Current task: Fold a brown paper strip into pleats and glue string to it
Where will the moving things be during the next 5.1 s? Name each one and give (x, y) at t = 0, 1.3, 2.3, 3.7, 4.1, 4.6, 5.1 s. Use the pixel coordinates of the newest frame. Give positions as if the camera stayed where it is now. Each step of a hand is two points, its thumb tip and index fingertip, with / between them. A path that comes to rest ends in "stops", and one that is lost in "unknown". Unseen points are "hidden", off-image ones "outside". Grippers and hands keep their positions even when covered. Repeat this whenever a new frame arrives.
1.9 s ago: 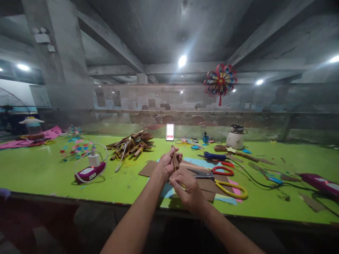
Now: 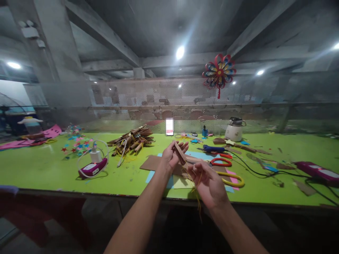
pleated brown paper strip: (180, 154) (175, 159) (167, 147) (174, 158) (175, 161) (173, 161) (166, 160)
yellow string: (195, 180) (184, 171) (212, 222) (184, 172) (184, 177) (188, 185) (182, 204)
left hand: (176, 142)/(177, 143) (175, 148)/(170, 148) (164, 138)/(165, 138) (165, 149)/(174, 148) (170, 155)/(174, 154) (170, 153)/(177, 152) (168, 152)/(168, 157)
right hand: (202, 163)/(201, 167) (193, 172)/(190, 181) (220, 233)/(223, 248) (181, 171)/(179, 169) (180, 176)/(179, 170) (197, 194)/(199, 207) (185, 241)/outside

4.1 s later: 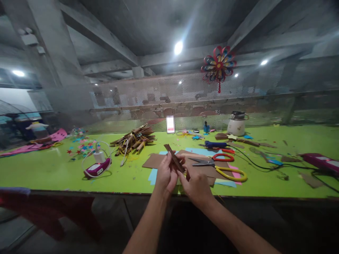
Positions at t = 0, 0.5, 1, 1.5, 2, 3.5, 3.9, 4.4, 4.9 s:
pleated brown paper strip: (175, 158) (173, 159) (167, 158) (170, 147) (154, 144) (168, 152) (172, 152) (178, 138) (171, 121)
yellow string: (185, 174) (188, 181) (182, 200) (161, 195) (137, 185) (170, 203) (173, 202) (171, 193) (170, 172)
left hand: (170, 153)/(174, 152) (170, 151)/(177, 150) (168, 150)/(168, 154) (177, 148)/(186, 148) (159, 146)/(163, 148) (165, 145)/(166, 139) (172, 145)/(174, 142) (184, 135)/(191, 130) (176, 116)/(181, 115)
right hand: (181, 173)/(180, 167) (197, 189)/(200, 203) (185, 235)/(183, 248) (206, 157)/(204, 133) (205, 145)/(203, 149) (181, 164)/(177, 168) (178, 164)/(176, 166) (194, 119)/(193, 122) (182, 143)/(184, 149)

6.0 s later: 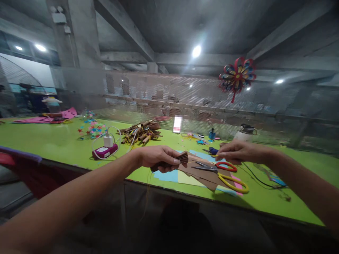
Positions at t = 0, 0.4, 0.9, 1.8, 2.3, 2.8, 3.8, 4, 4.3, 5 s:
pleated brown paper strip: (172, 161) (182, 168) (187, 170) (195, 198) (194, 200) (187, 187) (180, 180) (183, 188) (155, 185) (182, 152)
yellow string: (148, 190) (203, 181) (189, 188) (146, 208) (142, 207) (147, 196) (200, 206) (198, 212) (179, 194) (212, 152)
left hand: (179, 165)/(185, 167) (196, 171)/(194, 172) (179, 176)/(181, 180) unknown
right hand: (222, 156)/(218, 163) (197, 167)/(194, 160) (210, 169)/(207, 175) (229, 191)/(215, 197) (228, 195)/(220, 200) (212, 187)/(210, 193) (184, 182)/(180, 183) (183, 197)/(179, 200) (197, 205)/(188, 211) (236, 152)/(235, 155)

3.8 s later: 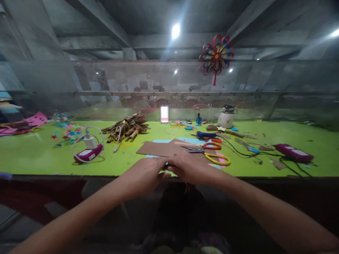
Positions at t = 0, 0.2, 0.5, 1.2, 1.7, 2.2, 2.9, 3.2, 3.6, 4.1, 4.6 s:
pleated brown paper strip: (167, 168) (170, 174) (144, 177) (170, 141) (172, 144) (177, 144) (153, 129) (165, 133) (164, 154) (161, 160) (162, 162)
yellow string: (186, 186) (185, 191) (167, 180) (197, 137) (190, 144) (186, 141) (178, 136) (175, 133) (179, 153) (175, 156) (182, 159)
brown paper sheet: (188, 151) (188, 151) (188, 151) (188, 151) (189, 147) (207, 136) (173, 148) (173, 149) (175, 155) (171, 157) (171, 157)
right hand: (171, 168)/(168, 170) (170, 182)/(169, 185) (183, 186)/(178, 192) (217, 133)/(217, 135) (203, 163)/(197, 164) (236, 143)/(233, 142) (190, 156)/(189, 161) (189, 154)/(188, 158) (197, 159)/(194, 160) (184, 154)/(187, 159) (198, 155)/(200, 160)

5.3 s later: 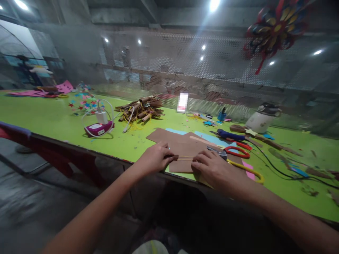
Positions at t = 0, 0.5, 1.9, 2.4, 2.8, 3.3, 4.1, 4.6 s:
pleated brown paper strip: (171, 157) (176, 157) (183, 158) stops
yellow string: (185, 158) (189, 159) (202, 156) (202, 156) (195, 157) (192, 159) hidden hidden
blue hot glue gun: (230, 136) (230, 136) (226, 133) (265, 121) (220, 151) (213, 154) stops
left hand: (176, 158)/(176, 158) (182, 159)/(180, 158) (185, 160)/(186, 160) (184, 160)/(182, 161) stops
right hand: (199, 173)/(194, 172) (196, 169)/(195, 170) (229, 138)/(229, 137) (258, 126)/(258, 127) (228, 159)/(221, 165) (221, 159)/(221, 169) (220, 161)/(219, 168) (222, 161)/(221, 169)

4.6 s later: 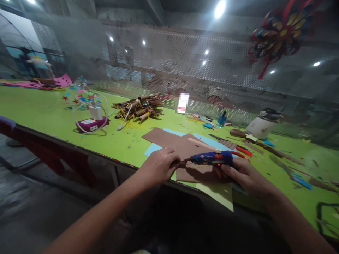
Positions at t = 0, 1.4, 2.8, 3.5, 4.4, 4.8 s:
left hand: (179, 164)/(179, 165) (179, 164)/(180, 164) (176, 159)/(179, 159) (174, 159)/(176, 160) (178, 161)/(178, 161) (176, 162)/(178, 162)
right hand: (222, 168)/(221, 176) (219, 168)/(215, 174) (220, 160)/(217, 172) (221, 159)/(216, 172) (221, 159)/(217, 172) (220, 162)/(219, 176)

